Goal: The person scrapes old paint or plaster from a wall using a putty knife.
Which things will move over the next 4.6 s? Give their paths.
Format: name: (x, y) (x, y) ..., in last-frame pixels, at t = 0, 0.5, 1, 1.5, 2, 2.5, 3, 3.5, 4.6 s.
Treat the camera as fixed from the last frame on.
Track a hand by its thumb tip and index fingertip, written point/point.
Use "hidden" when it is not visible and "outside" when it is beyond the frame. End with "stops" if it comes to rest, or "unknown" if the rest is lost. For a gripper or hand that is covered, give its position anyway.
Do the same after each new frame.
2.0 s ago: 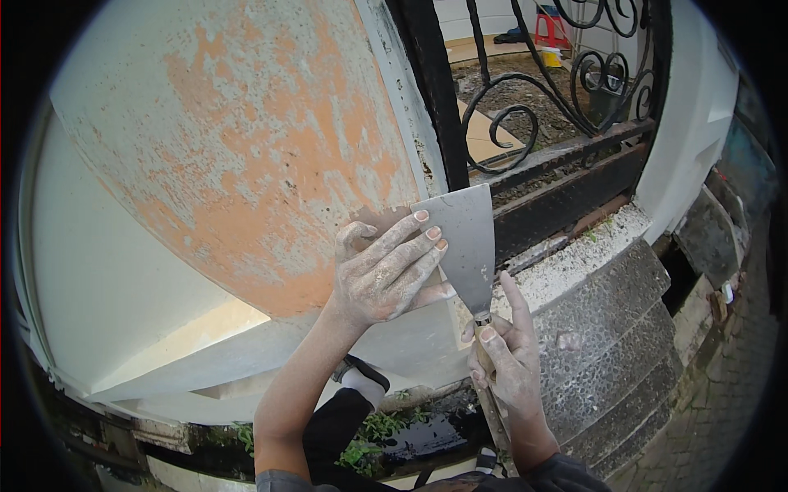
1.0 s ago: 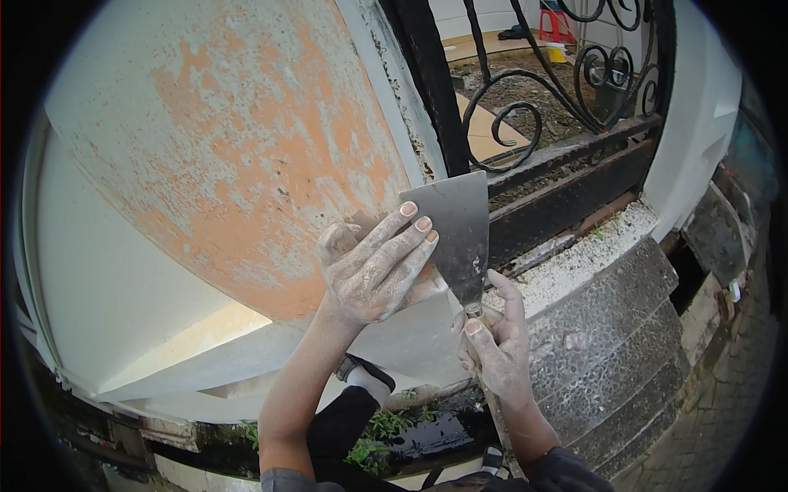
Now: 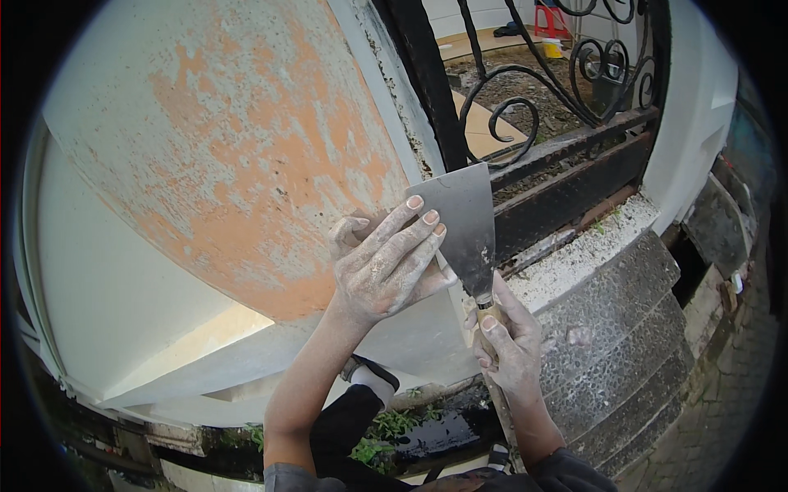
putty knife with wooden handle: (473, 255) (476, 251) (471, 252) (473, 256) (471, 267) (466, 269) (463, 279) stops
left hand: (447, 279)/(442, 247) (452, 272)/(442, 241) (447, 280)/(439, 244) (446, 279)/(437, 244) (444, 288)/(436, 254) (437, 286)/(429, 254) (429, 283)/(423, 254) stops
right hand: (486, 323)/(492, 278) (494, 321)/(496, 277) (492, 326)/(496, 281) (488, 331)/(493, 283) (484, 339)/(491, 291) (473, 343)/(483, 296) (467, 343)/(479, 297) (464, 341)/(477, 292) (467, 339)/(481, 289)

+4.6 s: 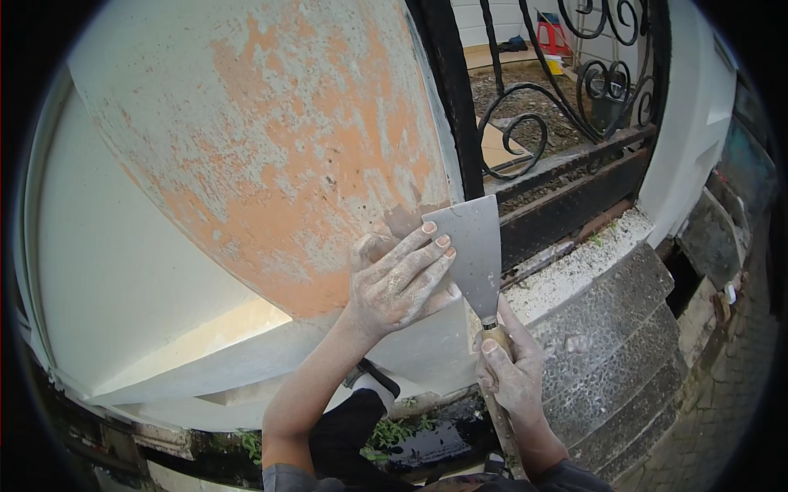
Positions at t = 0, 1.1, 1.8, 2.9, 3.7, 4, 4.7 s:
putty knife with wooden handle: (480, 278) (486, 281) (482, 270) (480, 276) (481, 270) (487, 279) (487, 263)

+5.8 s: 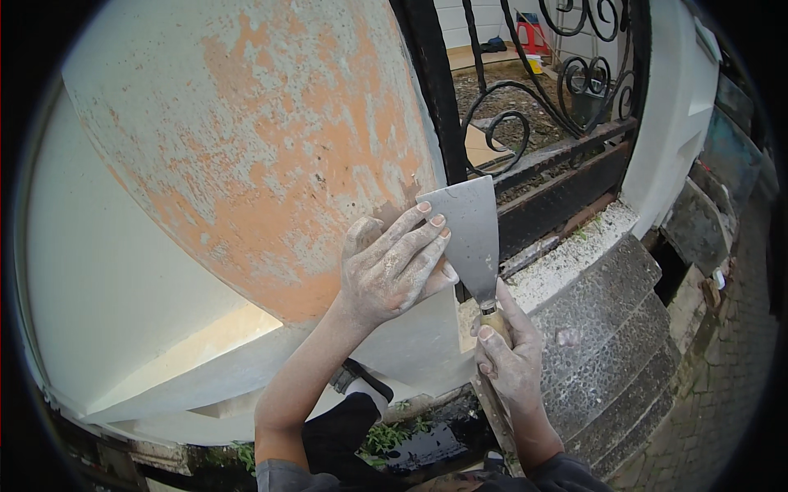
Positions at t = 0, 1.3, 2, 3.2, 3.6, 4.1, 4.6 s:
putty knife with wooden handle: (477, 261) (476, 256) (467, 255) (471, 263) (475, 244) (476, 253) (479, 263)

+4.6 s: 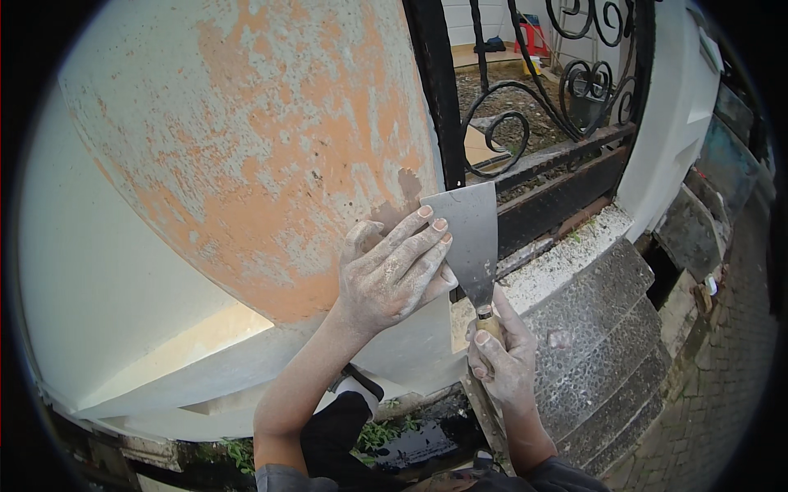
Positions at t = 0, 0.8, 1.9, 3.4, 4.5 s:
putty knife with wooden handle: (475, 267) (476, 261) (478, 232) (471, 238) (468, 218)
left hand: (446, 269)/(443, 241) (446, 265)/(444, 238) (446, 246)/(441, 218) (436, 245)/(432, 218) (432, 231)/(430, 202)
right hand: (477, 328)/(489, 282) (478, 328)/(490, 281) (482, 312)/(494, 261) (476, 314)/(487, 258) (472, 304)/(487, 246)

